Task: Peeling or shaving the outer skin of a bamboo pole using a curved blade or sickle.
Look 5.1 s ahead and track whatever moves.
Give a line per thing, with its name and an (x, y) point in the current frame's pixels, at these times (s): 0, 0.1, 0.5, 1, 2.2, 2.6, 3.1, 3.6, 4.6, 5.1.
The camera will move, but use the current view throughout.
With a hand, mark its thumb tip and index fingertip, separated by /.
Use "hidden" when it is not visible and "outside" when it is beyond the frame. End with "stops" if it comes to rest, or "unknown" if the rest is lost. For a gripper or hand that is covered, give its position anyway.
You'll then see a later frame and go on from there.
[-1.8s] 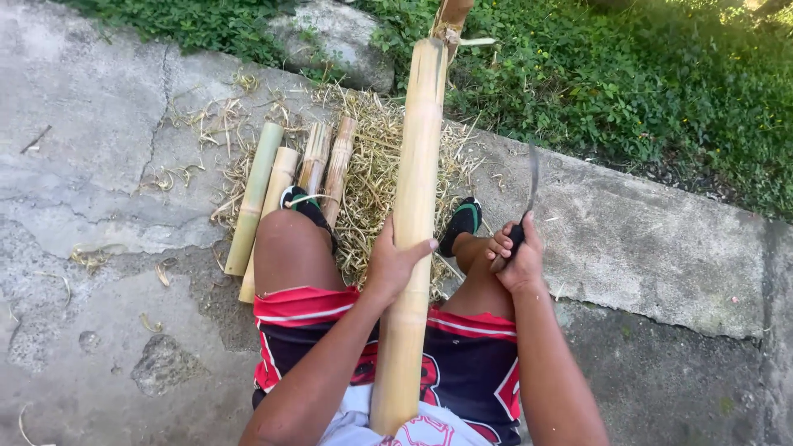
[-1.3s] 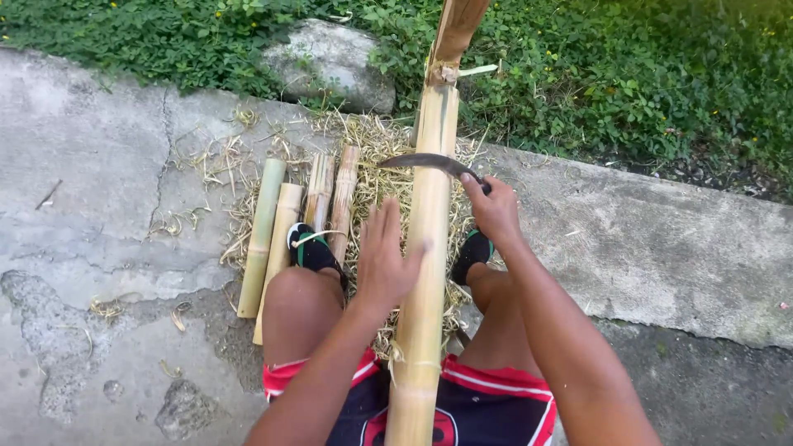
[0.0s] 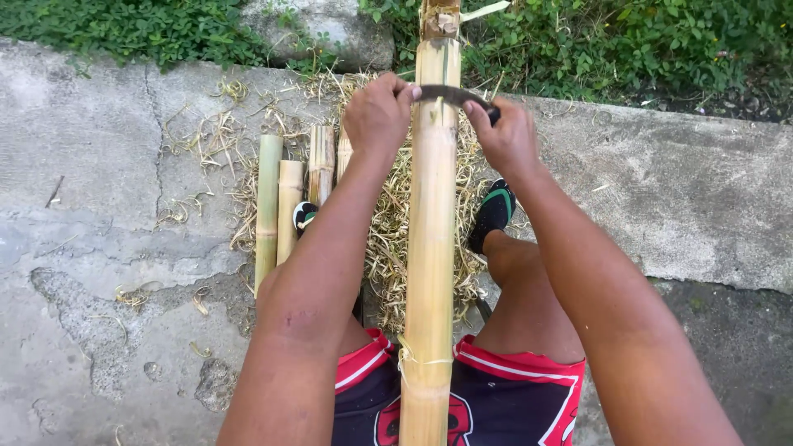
curved knife with black handle: (452, 95) (451, 120) (453, 111) (448, 62) (454, 77) (453, 63) (429, 208) (426, 72) (407, 133) (392, 77)
left hand: (413, 88)/(404, 101) (411, 114)/(400, 130) (421, 105)/(404, 111) (412, 47)/(398, 59) (427, 60)/(411, 64) (426, 47)/(407, 50) (392, 218)/(376, 229) (392, 66)/(381, 71) (373, 137)/(366, 141) (363, 83)/(361, 96)
right hand: (469, 106)/(479, 127) (467, 129)/(476, 148) (467, 121)/(475, 141) (461, 74)/(472, 96) (467, 90)/(471, 113) (466, 79)/(469, 103) (446, 202)/(462, 221) (446, 78)/(470, 102) (427, 143)/(450, 158) (412, 81)/(447, 89)

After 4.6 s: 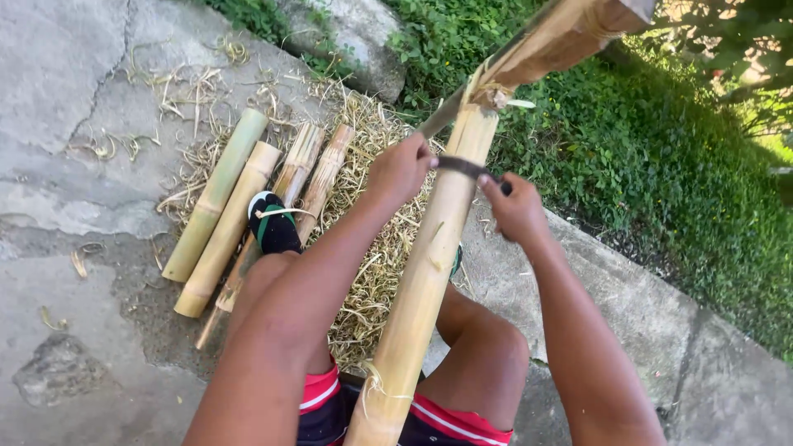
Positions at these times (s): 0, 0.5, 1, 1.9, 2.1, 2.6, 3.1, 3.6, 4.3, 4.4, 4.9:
long bamboo pole: (425, 275) (425, 275) (425, 275) (425, 275) (425, 275) (425, 275) (441, 290) (437, 266) stops
curved knife with black handle: (466, 167) (466, 117) (448, 213) (489, 151) (482, 188) (436, 356) (628, 317) (612, 253) (485, 161) (489, 145) (487, 125)
left hand: (436, 160)/(426, 161) (439, 112)/(429, 121) (406, 205)/(398, 209) (458, 137)/(450, 140) (455, 175)/(447, 177) (386, 346)/(385, 345) (474, 312)/(436, 245) (453, 137)/(435, 122) (459, 133)/(443, 150) (469, 118)/(457, 139) (464, 94)/(469, 112)
right hand: (481, 182)/(490, 201) (484, 127)/(504, 145) (467, 224)/(475, 245) (505, 165)/(505, 190) (496, 204)/(494, 222) (475, 370)/(464, 378) (595, 337)/(589, 331) (582, 257)/(588, 261) (517, 179)/(514, 167) (517, 162)/(512, 153) (518, 133)/(513, 133)

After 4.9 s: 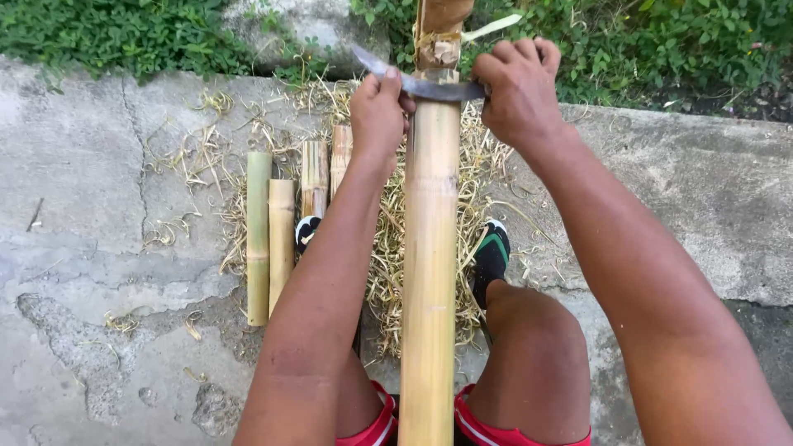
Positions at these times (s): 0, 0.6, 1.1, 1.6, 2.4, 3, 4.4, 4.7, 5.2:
long bamboo pole: (430, 285) (430, 285) (430, 285) (430, 285) (430, 285) (433, 284) (440, 258) stops
curved knife with black handle: (440, 92) (437, 94) (443, 113) (450, 78) (472, 67) (433, 93) (449, 62) (444, 89) (452, 37)
left hand: (391, 71)/(407, 89) (392, 80)/(405, 99) (398, 90)/(410, 106) (398, 54)/(413, 70) (437, 75)/(408, 89) (464, 211)/(434, 180) (400, 26)/(413, 48) (398, 54)/(408, 75) (397, 1)/(406, 30)
right hand: (489, 80)/(481, 82) (488, 83)/(481, 85) (489, 114)/(477, 105) (494, 64)/(487, 71) (480, 82)/(467, 69) (484, 110)/(477, 93) (501, 54)/(494, 54) (494, 82)/(491, 90) (491, 36)/(489, 47)

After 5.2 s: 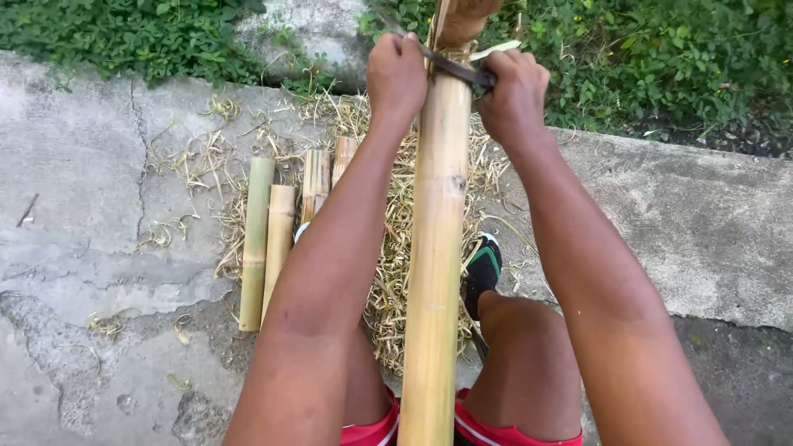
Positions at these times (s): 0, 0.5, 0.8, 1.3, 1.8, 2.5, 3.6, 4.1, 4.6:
curved knife with black handle: (456, 69) (455, 64) (448, 132) (444, 154) (451, 135) (449, 124) (455, 82) (458, 109) (452, 134)
left hand: (408, 35)/(414, 60) (412, 35)/(424, 54) (459, 181)/(413, 142) (460, 215)/(435, 163) (408, 120)/(413, 135) (404, 94)/(420, 111) (422, 48)/(434, 72) (422, 74)/(434, 105) (431, 97)/(438, 123)
right hand: (491, 71)/(488, 80) (509, 67)/(498, 66) (492, 145)/(486, 139) (488, 179)/(482, 166) (495, 149)/(486, 138) (493, 120)/(490, 120) (500, 88)/(497, 83) (501, 113)/(494, 105) (489, 134)/(484, 134)

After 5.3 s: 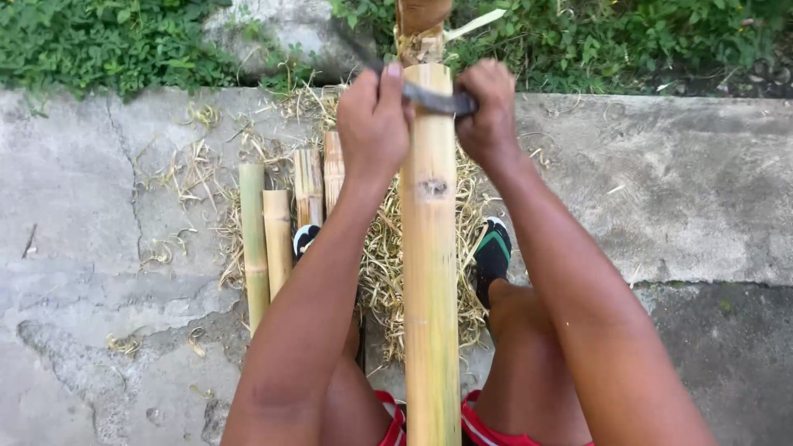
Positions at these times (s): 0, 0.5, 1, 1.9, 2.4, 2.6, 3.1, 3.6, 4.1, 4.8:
long bamboo pole: (431, 275) (431, 282) (431, 298) (432, 272) stops
curved knife with black handle: (429, 100) (434, 109) (478, 209) (425, 125) (409, 61) (415, 112) (418, 115) (424, 30) (422, 54) (425, 48)
left hand: (396, 73)/(404, 104) (441, 231)/(377, 182) (438, 266)/(440, 252) (368, 93)/(383, 121) (354, 33)/(376, 57) (367, 89)/(387, 106) (363, 85)/(381, 107) outside/(375, 25) (359, 7)/(382, 42) (359, 9)/(381, 40)
right hand: (462, 100)/(462, 99) (481, 121)/(470, 122) (511, 237)/(506, 235) (484, 116)/(476, 112) (473, 54)/(467, 50) (482, 101)/(471, 95) (479, 93)/(471, 98) (471, 22)/(468, 33) (483, 46)/(475, 49) (480, 47)/(472, 43)

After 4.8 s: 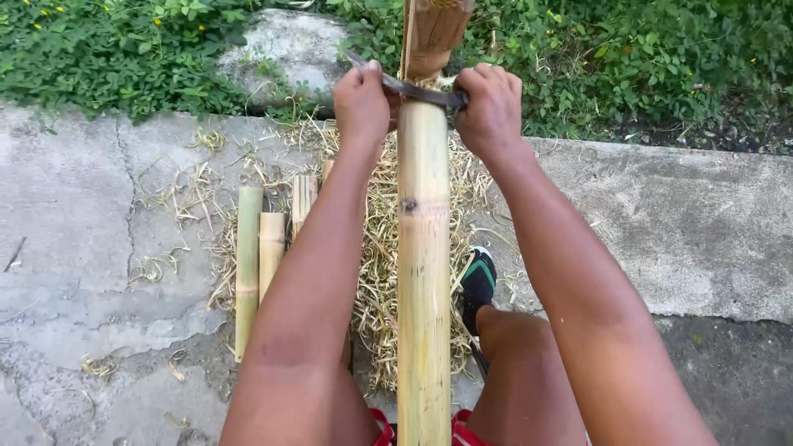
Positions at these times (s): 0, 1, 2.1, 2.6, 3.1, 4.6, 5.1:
curved knife with black handle: (423, 94) (420, 153) (435, 202) (439, 181) (432, 101) (438, 101) (432, 138)
left hand: (371, 61)/(387, 85) (374, 122)/(386, 142) (451, 271)/(421, 237) (407, 173)/(406, 182) (377, 63)/(393, 89) (387, 60)/(403, 90) (380, 128)/(395, 139)
right hand: (466, 96)/(460, 93) (467, 148)/(458, 146) (475, 221)/(467, 210) (486, 189)/(478, 180) (479, 93)/(473, 92) (475, 97)/(473, 97) (481, 150)/(474, 138)

